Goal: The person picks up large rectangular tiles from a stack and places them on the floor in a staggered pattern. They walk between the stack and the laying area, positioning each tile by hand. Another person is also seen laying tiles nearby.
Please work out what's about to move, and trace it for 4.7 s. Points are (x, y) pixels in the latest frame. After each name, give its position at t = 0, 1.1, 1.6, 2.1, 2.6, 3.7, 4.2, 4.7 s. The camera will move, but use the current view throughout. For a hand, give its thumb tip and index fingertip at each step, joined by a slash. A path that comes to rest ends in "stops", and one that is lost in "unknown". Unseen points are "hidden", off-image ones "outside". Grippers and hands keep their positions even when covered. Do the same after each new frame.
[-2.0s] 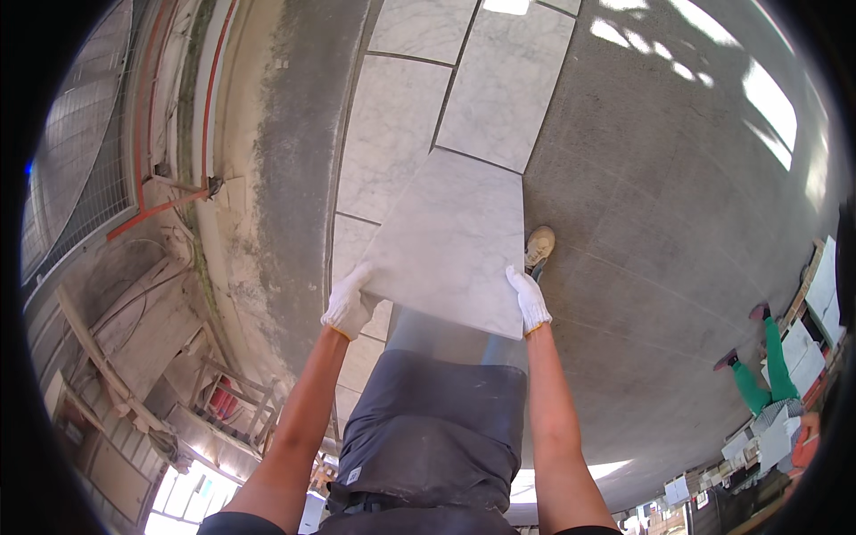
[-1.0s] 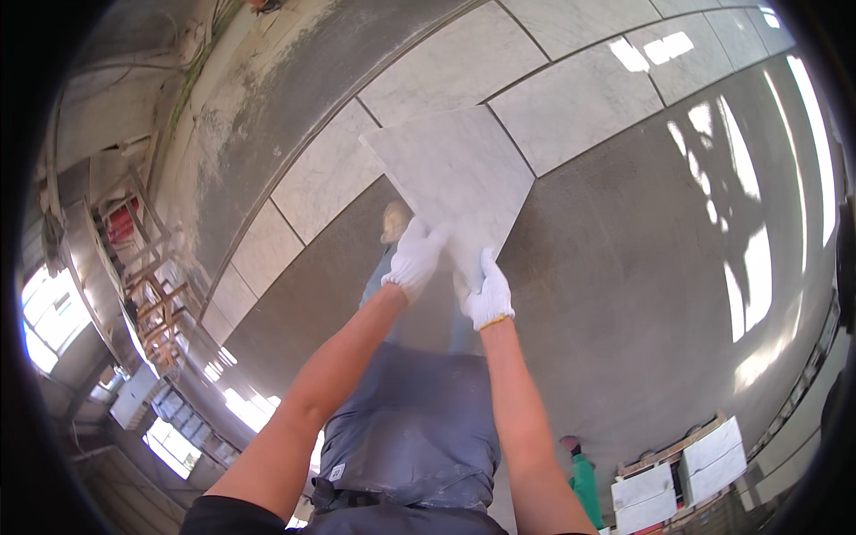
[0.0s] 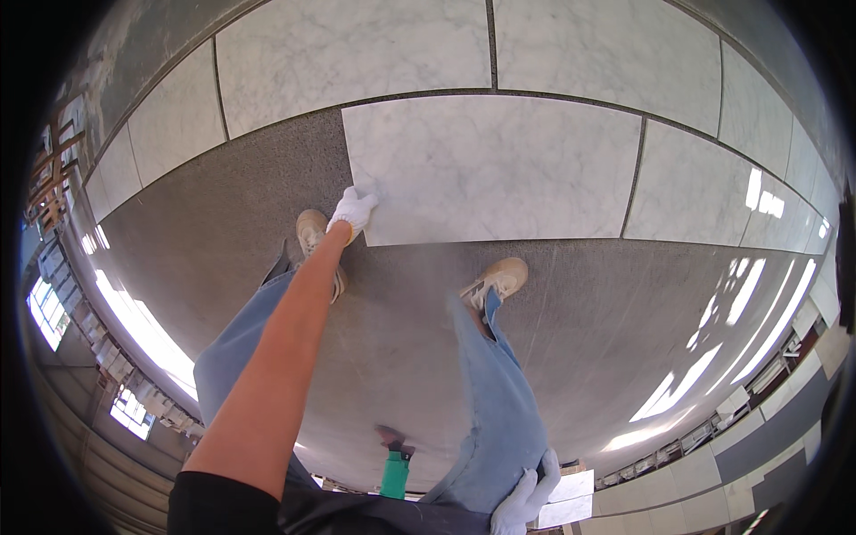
white marble tile: (492, 167) (435, 233) (435, 233) (435, 233) hidden hidden hidden hidden
left hand: (376, 198)/(357, 192) (188, 476)/(184, 438) (424, 507)/(427, 500) outside (557, 520)/(558, 516) outside (582, 504)/(585, 503) (541, 529)/(540, 530)
right hand: (529, 472)/(547, 451) (426, 470)/(445, 439) (385, 467)/(407, 444) (379, 521)/(396, 523) outside/(423, 532) (472, 525)/(470, 515) (450, 514)/(451, 513) (479, 526)/(479, 520)

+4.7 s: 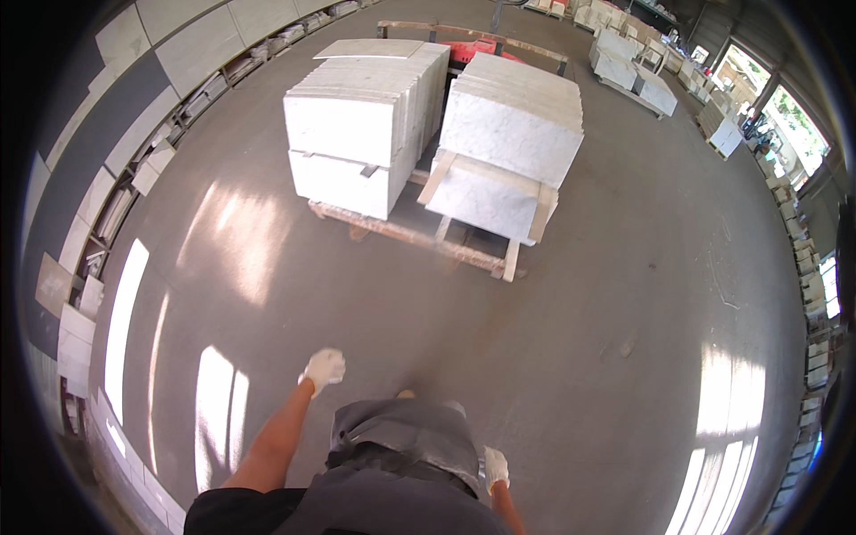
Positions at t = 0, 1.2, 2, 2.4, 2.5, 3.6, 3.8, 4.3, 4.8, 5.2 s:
white marble tile: (508, 138) (511, 146) (513, 151) (505, 172) (505, 182) (552, 275) (569, 339) (543, 467) (535, 529) (535, 512)
left hand: (338, 360)/(342, 362) (459, 112)/(446, 114) (457, 101)/(440, 104) (443, 122)/(436, 123) (435, 139)/(432, 141) (572, 181)/(572, 188) (614, 252)/(614, 260) (648, 439)/(642, 442) outside outside
right hand: (487, 448)/(484, 450) (576, 175)/(581, 183) (587, 153)/(588, 162) (567, 190)/(577, 194) (570, 195)/(573, 199) (587, 386)/(570, 399) (555, 471)/(534, 475) outside/(402, 525) outside/(370, 510) (398, 515)/(395, 492)

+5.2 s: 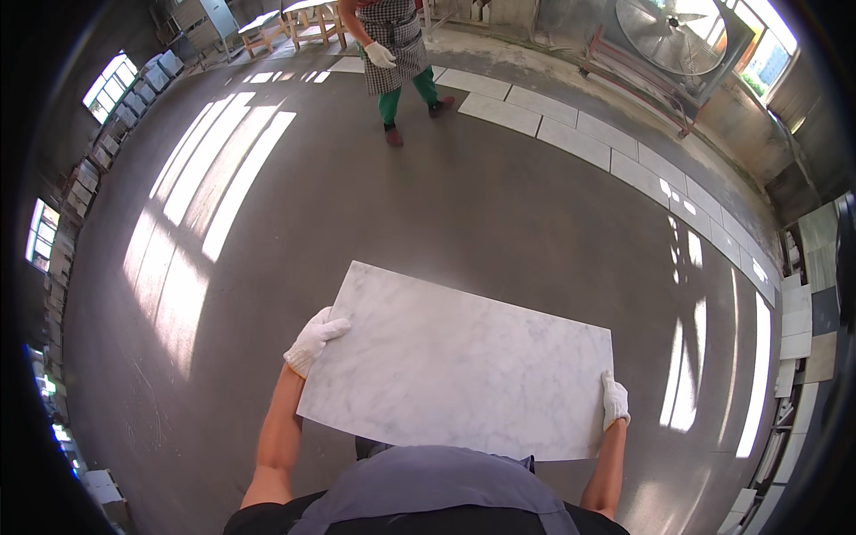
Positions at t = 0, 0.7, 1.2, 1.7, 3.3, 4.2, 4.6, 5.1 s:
white marble tile: (461, 368) (436, 313) (462, 280) (464, 242) (392, 108) (398, 106) (424, 98) (429, 98)
left hand: (348, 325)/(353, 315) (364, 271)/(369, 264) (417, 230)/(423, 225) (407, 213)/(411, 206) (352, 91)/(353, 94) (372, 87)/(369, 90) (407, 81)/(408, 84) (417, 80)/(420, 81)
right hand: (605, 372)/(599, 388) (548, 345)/(545, 357) (541, 334)/(535, 342) (550, 268)/(548, 278) (447, 115)/(454, 125) (437, 125)/(448, 128) (426, 111)/(422, 116) (427, 117)/(422, 118)

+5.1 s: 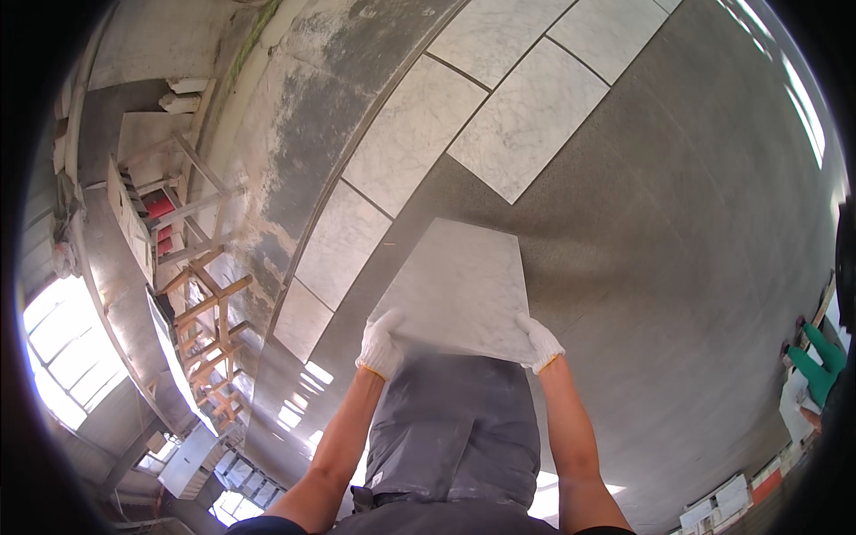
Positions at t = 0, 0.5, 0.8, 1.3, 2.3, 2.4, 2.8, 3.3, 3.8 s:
white marble tile: (459, 288) (426, 241) (424, 232) (415, 229) (403, 226) (401, 227) (395, 232) (355, 268) (394, 251)
left hand: (400, 313)/(404, 303) (371, 261)/(378, 253) (366, 241)/(374, 229) (354, 231)/(360, 221) (343, 223)/(353, 211) (342, 223)/(351, 211) (354, 240)/(362, 237) (357, 311)/(360, 310) (383, 301)/(385, 304)
right hand: (517, 312)/(505, 314) (485, 293)/(474, 290) (475, 287)/(465, 282) (463, 282)/(454, 277) (450, 275)/(441, 271) (450, 274)/(439, 270) (446, 268)/(440, 265) (429, 313)/(431, 313) (392, 330)/(400, 328)

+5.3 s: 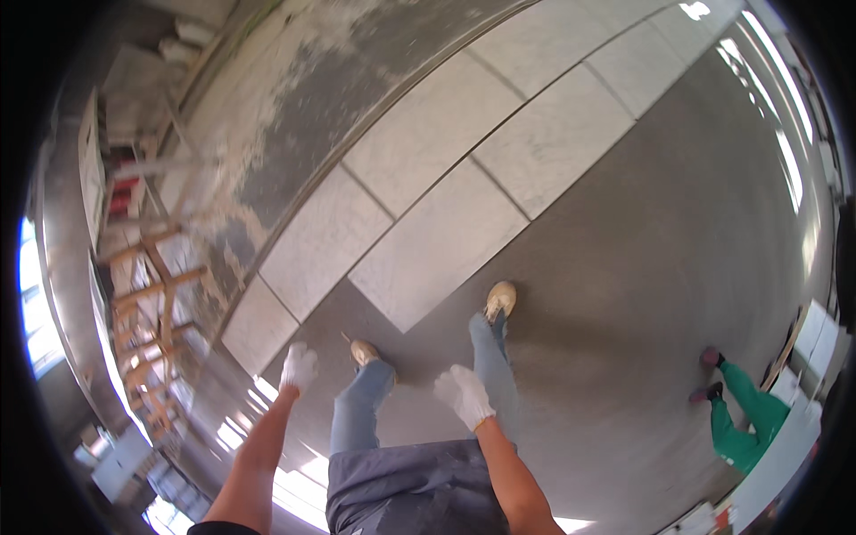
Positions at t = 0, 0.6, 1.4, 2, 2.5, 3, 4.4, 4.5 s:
left hand: (312, 356)/(305, 346) (505, 296)/(484, 270) (772, 84)/(757, 77) (790, 93)/(785, 94) unknown
right hand: (456, 367)/(449, 367) (750, 414)/(747, 420) unknown

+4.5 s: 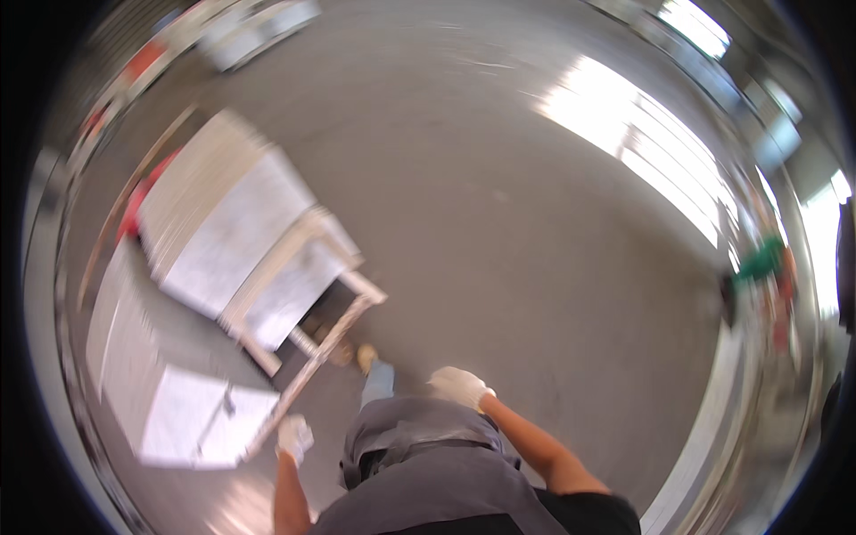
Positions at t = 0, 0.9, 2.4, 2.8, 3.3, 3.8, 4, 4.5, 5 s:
left hand: (297, 419)/(296, 425) (170, 279)/(175, 288) (216, 258)/(205, 252) (268, 204)/(276, 188) (296, 199)/(307, 185) (245, 210)/(249, 188) (223, 218)/(218, 198) (172, 270)/(169, 281) (169, 282)/(169, 290)
right hand: (433, 390)/(434, 385) (315, 214)/(323, 217) (342, 330)/(348, 334) (371, 358)/(379, 364) (364, 368)/(367, 372) (377, 378)/(380, 382) (380, 379)/(383, 384) (390, 377)/(392, 380) (389, 381)/(392, 385)

